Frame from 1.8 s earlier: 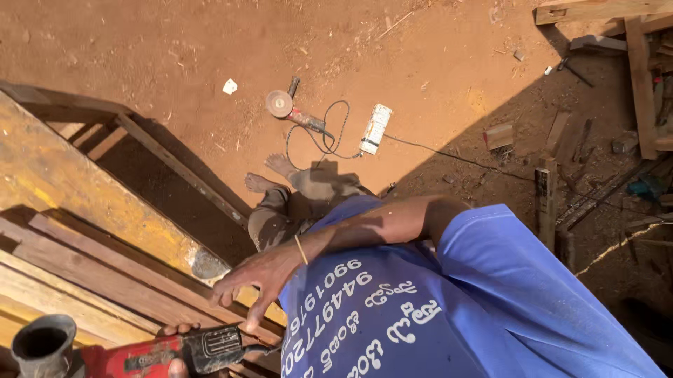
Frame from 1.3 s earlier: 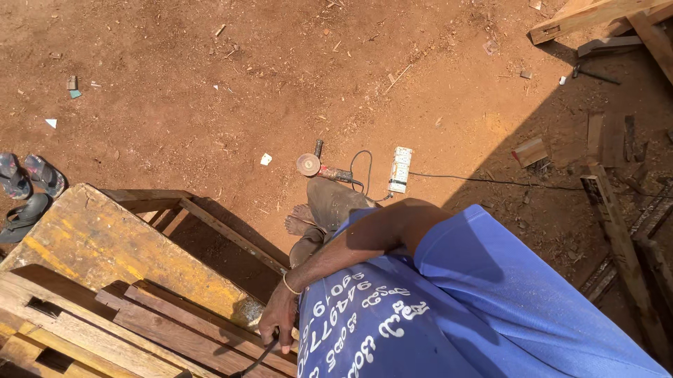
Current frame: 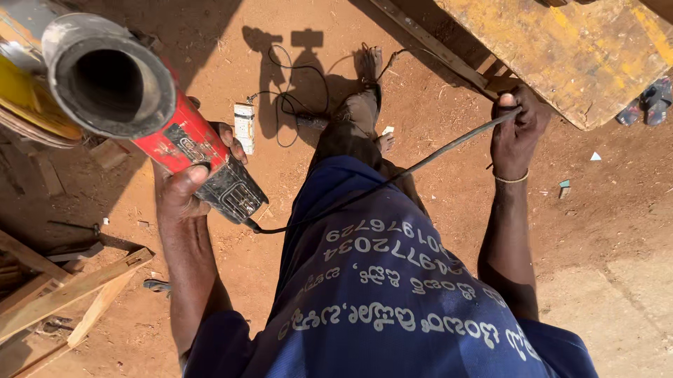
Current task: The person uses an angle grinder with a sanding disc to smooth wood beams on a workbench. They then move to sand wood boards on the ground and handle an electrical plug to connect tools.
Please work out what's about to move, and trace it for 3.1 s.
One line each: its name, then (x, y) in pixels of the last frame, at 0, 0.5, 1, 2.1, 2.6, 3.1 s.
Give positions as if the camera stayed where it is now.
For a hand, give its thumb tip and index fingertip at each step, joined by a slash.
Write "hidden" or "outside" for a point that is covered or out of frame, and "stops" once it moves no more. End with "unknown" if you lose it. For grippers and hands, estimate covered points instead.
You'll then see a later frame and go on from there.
red angle grinder with yellow sanding disc: (168, 131) (361, 77) (271, 227) (218, 212) (262, 182) (256, 187)
black grinder power cord with plug: (452, 145) (378, 117) (403, 129) (312, 126) (197, 111) (190, 87)
left hand: (204, 167)/(199, 108) (351, 136)/(359, 92) (286, 270)/(289, 228) (227, 218)/(227, 212) (268, 193)/(273, 189) (264, 194)/(261, 191)
right hand: (506, 96)/(506, 117) (392, 127)/(387, 119) (420, 130)/(423, 128) (333, 128)/(336, 128) (201, 103)/(210, 104) (188, 91)/(187, 78)

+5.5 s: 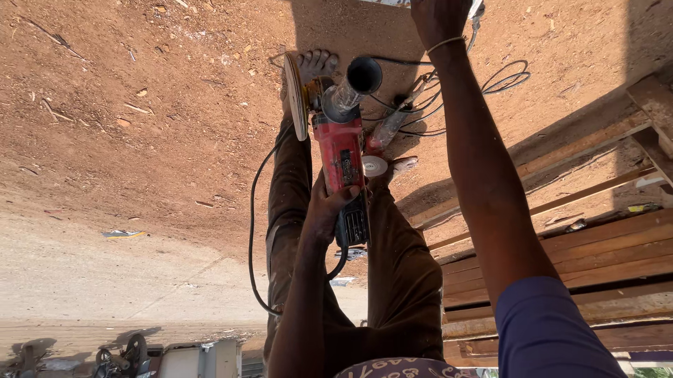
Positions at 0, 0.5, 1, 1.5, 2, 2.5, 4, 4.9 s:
red angle grinder with yellow sanding disc: (339, 147) (335, 147) (337, 152) (463, 299) outside outside outside (541, 348)
left hand: (354, 190)/(346, 165) (353, 191)/(348, 169) (349, 199)/(347, 178) (423, 323)/(418, 295) outside outside outside (496, 366)/(500, 346)

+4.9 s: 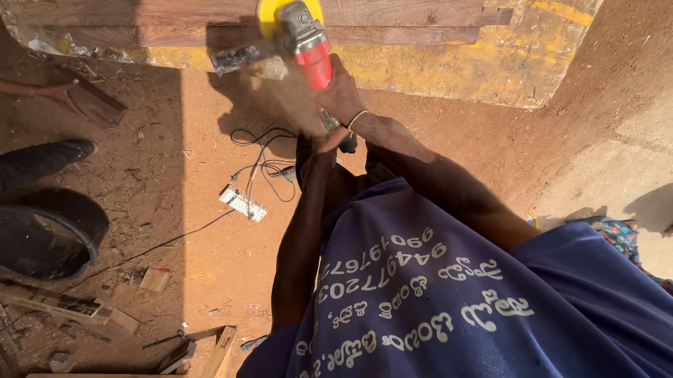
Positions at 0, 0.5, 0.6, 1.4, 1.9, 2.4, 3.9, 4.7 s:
red angle grinder with yellow sanding disc: (314, 63) (460, 62) (439, 61) (363, 49) (229, 60) (145, 63) (219, 74) (284, 66)
left hand: (352, 128)/(341, 110) (437, 129)/(434, 109) (421, 129)/(416, 109) (366, 122)/(357, 103) (282, 127)/(266, 104) (196, 114)/(189, 100) (257, 145)/(249, 127) (296, 146)/(288, 116)
right hand: (304, 90)/(323, 70) (436, 76)/(439, 70) (415, 76)/(424, 62) (342, 73)/(348, 58) (218, 92)/(224, 58) (135, 86)/(140, 58) (198, 104)/(210, 89) (257, 93)/(266, 84)

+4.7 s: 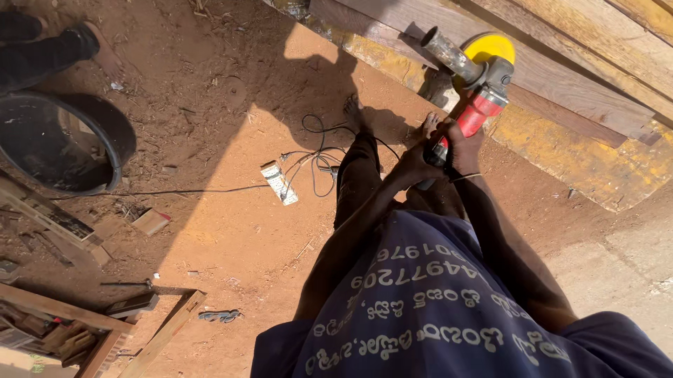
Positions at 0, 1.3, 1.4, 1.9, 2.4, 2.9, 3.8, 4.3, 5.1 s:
red angle grinder with yellow sanding disc: (477, 108) (566, 160) (575, 168) (434, 69) (418, 82) (602, 197) (453, 128) (573, 178) (385, 83)
left hand: (442, 176)/(438, 145) (532, 211)/(532, 192) (538, 217)/(535, 199) (423, 142)/(416, 116) (416, 150)/(413, 129) (549, 232)/(545, 215) (456, 192)/(453, 177) (532, 218)/(528, 198) (417, 145)/(408, 130)
right hand: (448, 123)/(453, 116) (548, 171)/(565, 160) (561, 177)/(568, 169) (411, 92)/(427, 70) (413, 111)/(429, 93) (587, 194)/(588, 193) (442, 154)/(451, 135) (547, 184)/(546, 180) (375, 112)/(384, 89)

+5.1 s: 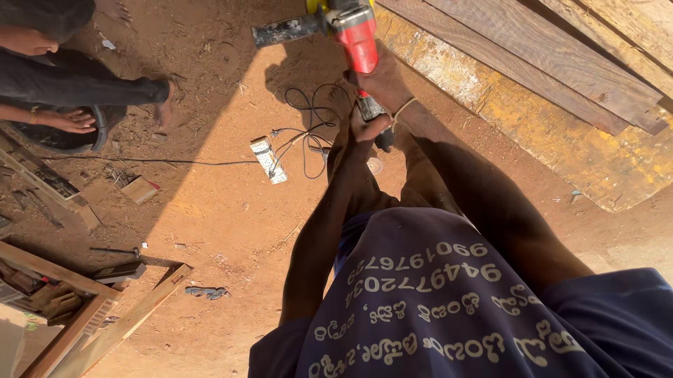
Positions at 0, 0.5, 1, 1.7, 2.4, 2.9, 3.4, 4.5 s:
red angle grinder with yellow sanding disc: (359, 44) (363, 47) (377, 59) (616, 200) (576, 144) (416, 54) (262, 9) (486, 89)
left hand: (391, 117)/(383, 100) (383, 120)/(373, 99) (403, 129)/(400, 127) (535, 213)/(554, 178) (537, 110)/(548, 102) (345, 34)/(359, 15) (197, 45)/(185, 8) (431, 58)/(443, 45)
right hand: (347, 77)/(358, 51) (348, 76)/(358, 53) (370, 89)/(383, 67) (619, 200)/(601, 184) (588, 138)/(571, 117) (417, 50)/(398, 36) (250, 9)/(234, 5) (487, 89)/(474, 70)

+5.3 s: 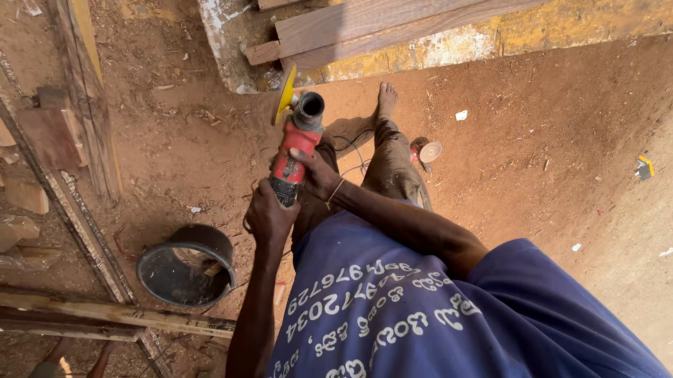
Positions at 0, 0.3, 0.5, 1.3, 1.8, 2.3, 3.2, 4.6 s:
red angle grinder with yellow sanding disc: (299, 145) (396, 119) (468, 105) (633, 144) outside outside outside outside
dark reddish-brown wood beam: (394, 23) (394, 23) (394, 23) (427, 20) (438, 9) (460, 1) outside (459, 14)
left hand: (292, 197)/(269, 184) (385, 180)/(361, 156) (432, 161)/(415, 137) (495, 26)/outside (503, 11)/outside (540, 13)/outside (567, 65)/outside (563, 65)/(527, 44)
right hand: (294, 152)/(285, 149) (392, 125)/(381, 116) (469, 109)/(459, 99) (632, 137)/(611, 129) outside outside outside outside

